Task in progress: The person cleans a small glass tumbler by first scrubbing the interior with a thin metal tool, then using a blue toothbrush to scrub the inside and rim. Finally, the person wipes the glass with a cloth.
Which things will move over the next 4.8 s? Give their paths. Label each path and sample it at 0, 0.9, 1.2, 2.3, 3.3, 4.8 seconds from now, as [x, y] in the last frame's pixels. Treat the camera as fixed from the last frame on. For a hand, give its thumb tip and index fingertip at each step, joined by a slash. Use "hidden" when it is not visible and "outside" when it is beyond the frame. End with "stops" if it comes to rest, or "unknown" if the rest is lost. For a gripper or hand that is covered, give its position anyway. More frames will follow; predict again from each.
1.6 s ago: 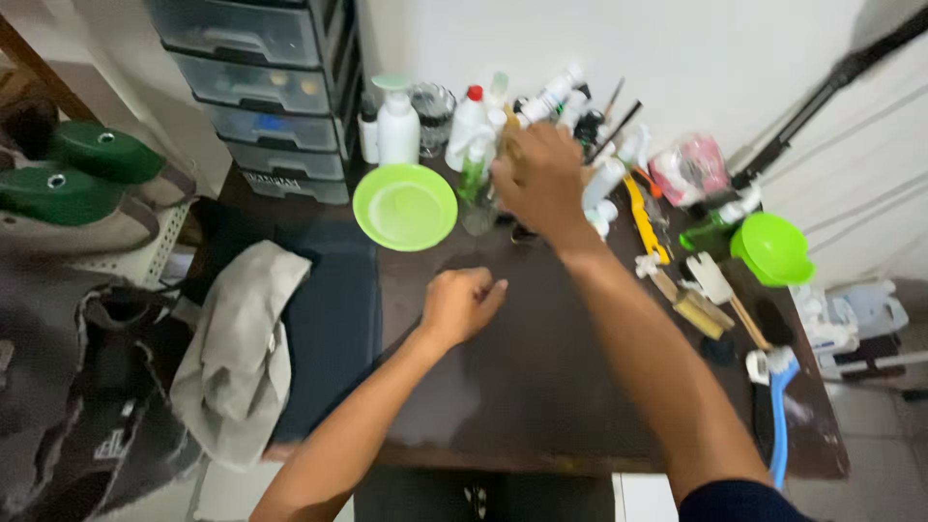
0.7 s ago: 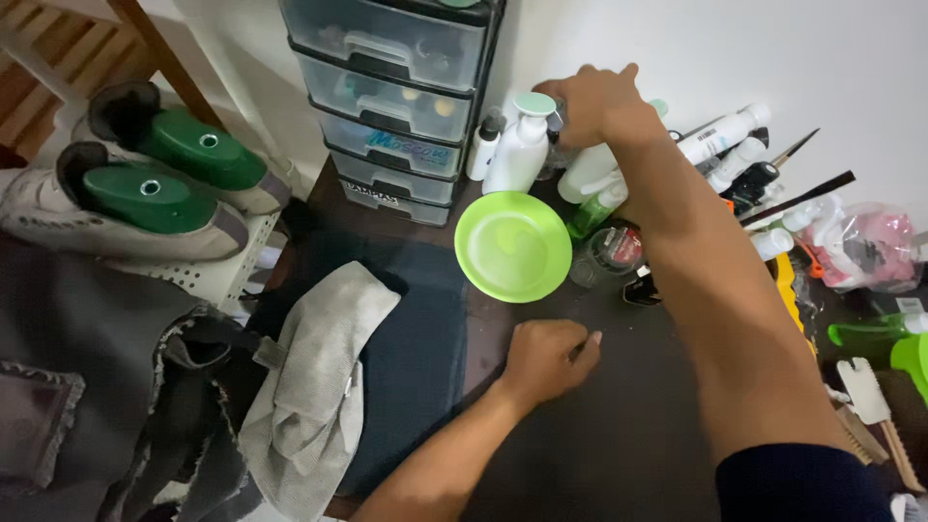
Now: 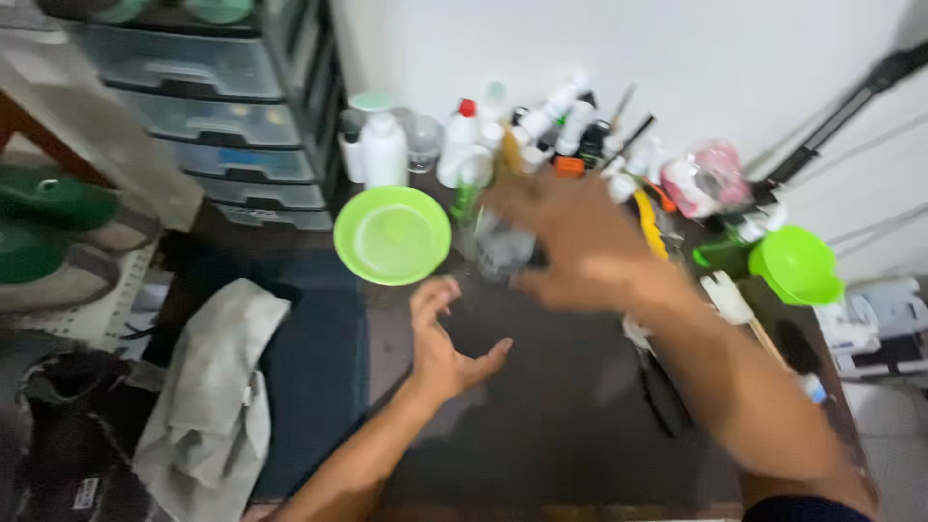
small glass tumbler with black residue: [502, 245] [501, 360] [499, 358] [490, 340] [419, 324] [417, 315]
small clear plastic cup: hidden [548, 341] [543, 335] [622, 295] stops
left hand: [504, 338]/[449, 295] [499, 375]/[481, 319] [499, 368]/[481, 318] [494, 363]/[469, 309] [457, 339]/[395, 304] [448, 329]/[391, 291]
right hand: [519, 280]/[476, 198] [538, 336]/[545, 344] [537, 337]/[540, 344] [560, 343]/[555, 336] [438, 273]/[429, 266] [572, 174]/[552, 174]

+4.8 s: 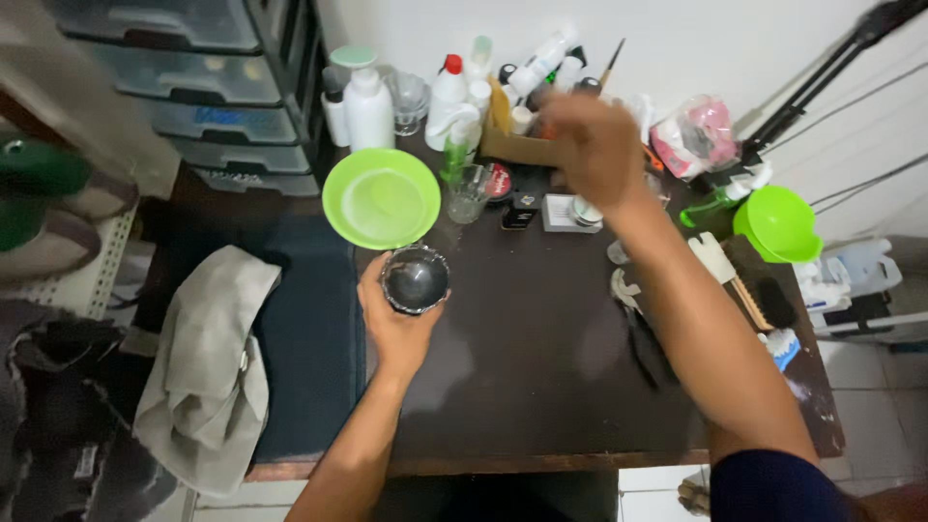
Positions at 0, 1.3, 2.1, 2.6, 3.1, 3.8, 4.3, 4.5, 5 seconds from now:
thin dark paintbrush: hidden [450, 218] [443, 191] [446, 203] [456, 256] [446, 216] [464, 275] [481, 263] [435, 214]
left hand: [444, 294]/[387, 257] [439, 297]/[385, 262] [430, 298]/[382, 265] [437, 301]/[383, 267] [442, 297]/[382, 265] [434, 293]/[377, 261] [446, 292]/[380, 260] [435, 288]/[383, 260] [425, 291]/[375, 264]
right hand: [568, 135]/[548, 135] [475, 200]/[469, 202] [459, 182]/[463, 191] [474, 193]/[469, 189] [469, 244]/[474, 250] [472, 212]/[472, 214] [469, 270]/[480, 268] [484, 255]/[501, 254] [443, 202]/[457, 218]

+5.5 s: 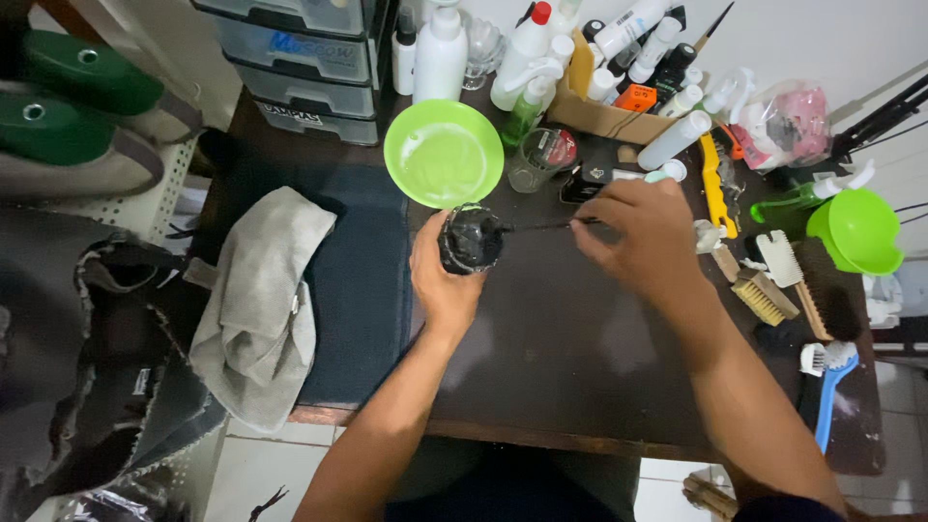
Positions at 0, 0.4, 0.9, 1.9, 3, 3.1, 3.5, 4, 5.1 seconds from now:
small glass tumbler with black residue: [471, 239] [492, 250] [529, 272] [572, 273] [582, 301] stops
thin dark paintbrush: [554, 225] [582, 261] [639, 316] [639, 318] [645, 344] [614, 347] [624, 338] [605, 346] [617, 348]
left hand: [485, 243]/[446, 215] [501, 251]/[472, 222] [532, 297]/[513, 243] [577, 285]/[581, 234] [584, 316]/[606, 269] [585, 315]/[605, 267] [581, 342]/[601, 270] stops
right hand: [572, 219]/[581, 218] [614, 270]/[606, 260] [690, 313]/[682, 312] [642, 345]/[641, 337] [647, 360]/[641, 359] [618, 365]/[615, 365] [625, 365]/[621, 361] [610, 364]/[606, 361] [628, 370]/[621, 370]

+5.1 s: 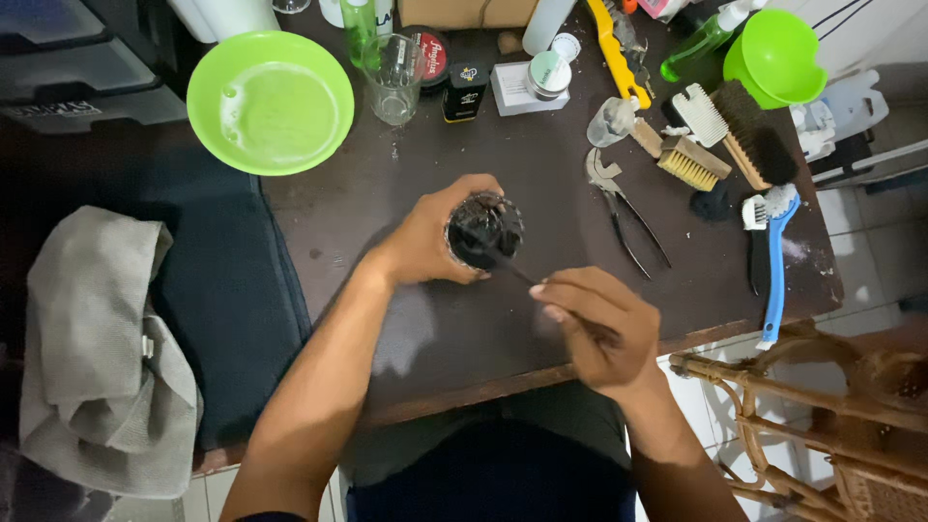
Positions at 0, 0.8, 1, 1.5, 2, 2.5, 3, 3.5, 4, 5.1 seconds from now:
small glass tumbler with black residue: [484, 231] [399, 183] [400, 182] [433, 187] [456, 200] [474, 233] [469, 236] [476, 239] stops
thin dark paintbrush: [528, 278] [348, 101] [348, 97] [492, 219] [515, 248] [525, 277] [517, 283] [538, 273] [533, 275] hidden
left hand: [491, 275]/[501, 191] [439, 201]/[373, 150] [439, 202]/[371, 148] [465, 220]/[419, 136] [488, 238]/[443, 158] [484, 276]/[483, 189] [480, 285]/[489, 195] [484, 286]/[496, 194] [487, 286]/[497, 197] [464, 274]/[501, 198]
right hand: [546, 300]/[538, 301] [359, 77]/[358, 90] [371, 67]/[361, 78] [510, 208]/[499, 224] [527, 253]/[519, 268] [525, 275]/[526, 281] [527, 293]/[523, 297] [540, 289]/[537, 292] [551, 292]/[531, 307] [565, 297]/[523, 317]

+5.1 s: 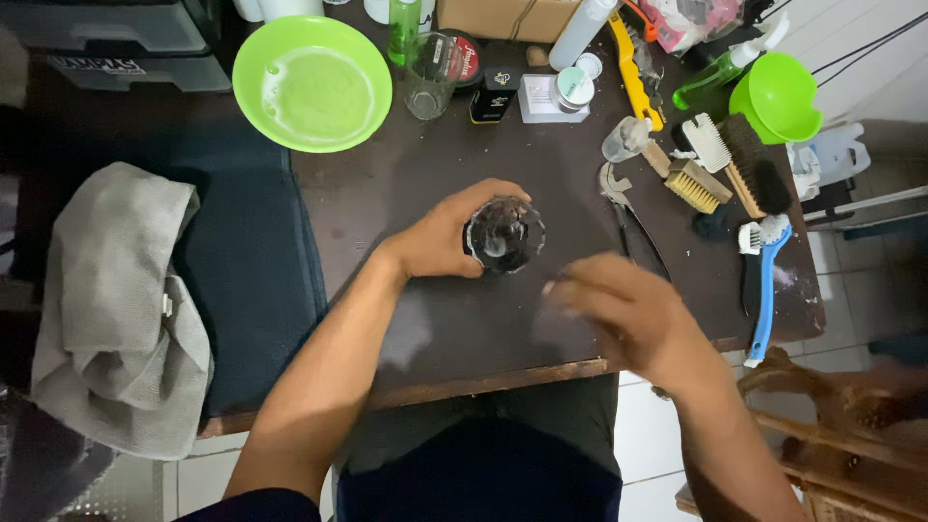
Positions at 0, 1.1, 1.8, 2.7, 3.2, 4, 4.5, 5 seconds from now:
thin dark paintbrush: hidden [557, 276] [547, 285] [557, 274] [556, 276] [551, 279] [540, 286] [556, 280]
left hand: [483, 264]/[528, 194] [484, 270]/[519, 195] [484, 260]/[528, 196] [487, 286]/[511, 213] [484, 289]/[509, 216] [490, 277]/[510, 210] [492, 285]/[522, 199] [499, 283]/[506, 199]
right hand: [587, 287]/[549, 300] [567, 302]/[559, 295] [560, 316]/[543, 305] [576, 294]/[562, 291] [577, 297]/[560, 293] [565, 309]/[557, 300] [549, 305]/[539, 304] [573, 292]/[557, 288]

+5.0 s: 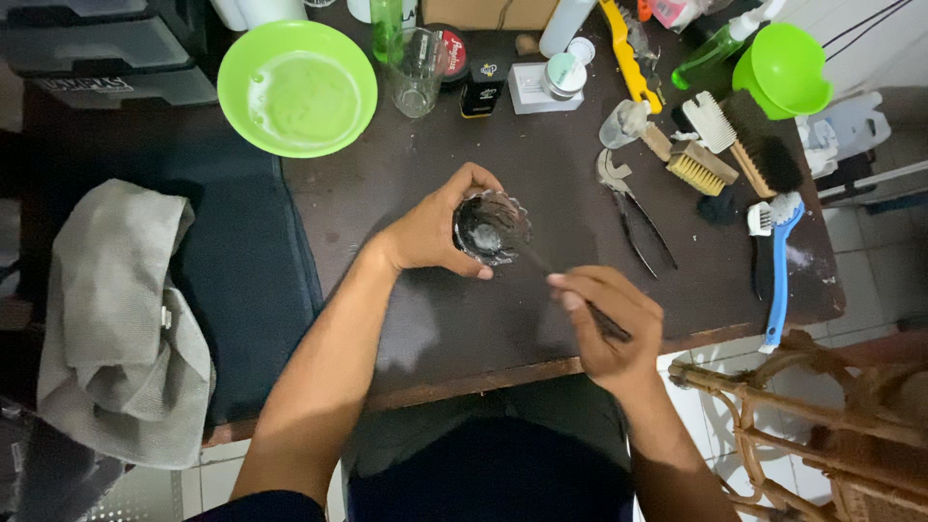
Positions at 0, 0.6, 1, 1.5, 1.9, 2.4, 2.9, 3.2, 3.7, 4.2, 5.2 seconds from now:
small glass tumbler with black residue: [490, 228] [338, 205] [329, 194] [337, 199] [337, 195] [374, 200] [425, 218] [448, 233] [458, 245] [451, 240] [455, 227]
thin dark paintbrush: [551, 274] [397, 100] [444, 133] [405, 103] [401, 91] [458, 239] [494, 286] [530, 294] [532, 268] [555, 271] [583, 203]
left hand: [496, 279]/[499, 194] [390, 208]/[295, 197] [385, 206]/[285, 185] [397, 211]/[290, 185] [398, 213]/[293, 180] [418, 220]/[325, 184] [454, 257]/[406, 178] [469, 279]/[447, 189] [476, 296]/[463, 199] [477, 289]/[461, 194] [479, 272]/[440, 192]
right hand: [569, 286]/[552, 282] [411, 94]/[411, 93] [463, 106]/[456, 124] [433, 88]/[427, 96] [443, 75]/[436, 84] [467, 233]/[466, 249] [502, 299]/[504, 303] [537, 294]/[530, 293] [536, 275]/[538, 282] [573, 277]/[570, 282] [600, 245]/[608, 224]

